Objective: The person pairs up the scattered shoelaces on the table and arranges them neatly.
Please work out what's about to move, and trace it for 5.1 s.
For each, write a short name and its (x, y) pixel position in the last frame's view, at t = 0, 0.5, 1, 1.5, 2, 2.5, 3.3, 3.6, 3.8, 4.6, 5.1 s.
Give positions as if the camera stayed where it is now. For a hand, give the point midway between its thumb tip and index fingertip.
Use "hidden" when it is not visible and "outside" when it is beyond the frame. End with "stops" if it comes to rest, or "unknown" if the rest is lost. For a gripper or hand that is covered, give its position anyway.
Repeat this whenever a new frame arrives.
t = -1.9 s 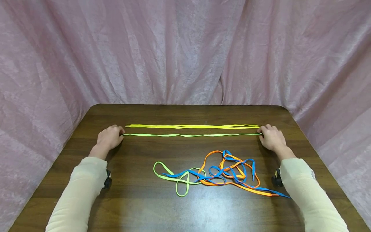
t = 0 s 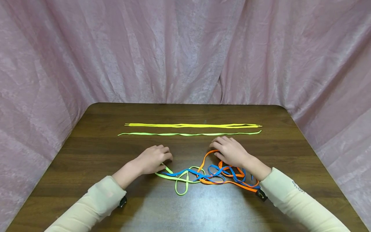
neon green shoelace: (180, 180) (180, 180) (181, 180) (178, 179) (179, 178) (186, 170) (190, 164) (190, 162) (191, 161) (190, 156) (190, 153)
left hand: (167, 163) (171, 169) (169, 166) (169, 160) (161, 159) (149, 155) (131, 156) (127, 158) (124, 158) (115, 157) (111, 155)
right hand: (210, 150) (199, 159) (190, 175) (186, 190) (188, 184) (206, 157) (235, 153) (244, 153) (249, 153) (261, 153) (264, 149)

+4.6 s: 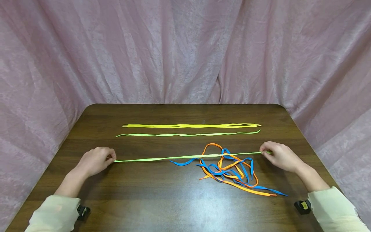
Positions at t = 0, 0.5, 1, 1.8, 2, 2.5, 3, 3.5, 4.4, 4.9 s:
neon green shoelace: (189, 157) (189, 154) (191, 151) (191, 142) (190, 141) (190, 138) stops
left hand: (113, 159) (109, 157) (112, 152) (117, 141) (118, 140) (117, 137) (118, 135) (119, 134) (119, 135) (121, 135)
right hand: (260, 153) (264, 149) (265, 147) (261, 140) (260, 139) (259, 137) (258, 135) (257, 134) (253, 135) (252, 136)

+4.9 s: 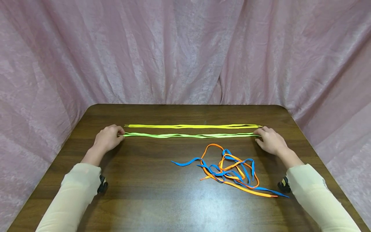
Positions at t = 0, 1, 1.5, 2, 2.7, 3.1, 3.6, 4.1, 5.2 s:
orange shoelace: (206, 150) (206, 150) (206, 150) (204, 149) (204, 146) (206, 146) (205, 151) (205, 152) (197, 145)
left hand: (123, 135) (151, 140) (165, 144) (177, 148) (195, 155) (196, 152) (187, 153) (178, 156) (148, 146)
right hand: (253, 137) (233, 142) (219, 146) (216, 147) (213, 143) (211, 144) (220, 148) (229, 150) (246, 145)

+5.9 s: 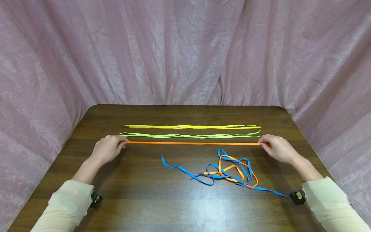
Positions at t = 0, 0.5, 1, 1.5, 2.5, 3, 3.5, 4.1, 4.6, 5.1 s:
left hand: (125, 142) (116, 142) (113, 143) (115, 141) (118, 141) (120, 141) (122, 141) (130, 139) (148, 144) (165, 148)
right hand: (257, 144) (262, 145) (265, 144) (264, 143) (262, 143) (262, 143) (262, 143) (258, 144) (247, 147) (233, 153)

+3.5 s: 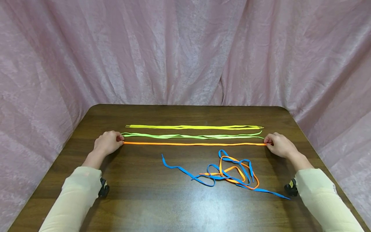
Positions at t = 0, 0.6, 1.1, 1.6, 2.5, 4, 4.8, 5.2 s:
orange shoelace: (232, 168) (232, 168) (232, 168) (232, 168) (224, 158) (224, 160) (219, 160) (215, 158)
left hand: (122, 141) (130, 140) (149, 144) (166, 148) (199, 156) (214, 162) (197, 164) (183, 160)
right hand: (264, 144) (259, 145) (248, 148) (234, 154) (227, 158) (229, 159) (237, 159) (243, 158)

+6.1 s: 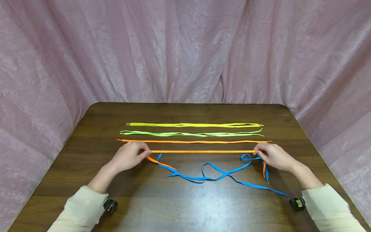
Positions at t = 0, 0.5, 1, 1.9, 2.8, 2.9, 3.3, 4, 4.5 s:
orange shoelace: (202, 151) (198, 150) (195, 150) (192, 151) (190, 151) (190, 151) (190, 150) (192, 148) (193, 145)
left hand: (149, 153) (134, 151) (121, 150) (108, 151) (106, 149) (106, 149) (106, 148) (108, 147) (111, 144)
right hand: (252, 152) (258, 151) (265, 152) (271, 152) (271, 152) (272, 152) (273, 150) (272, 147) (270, 145)

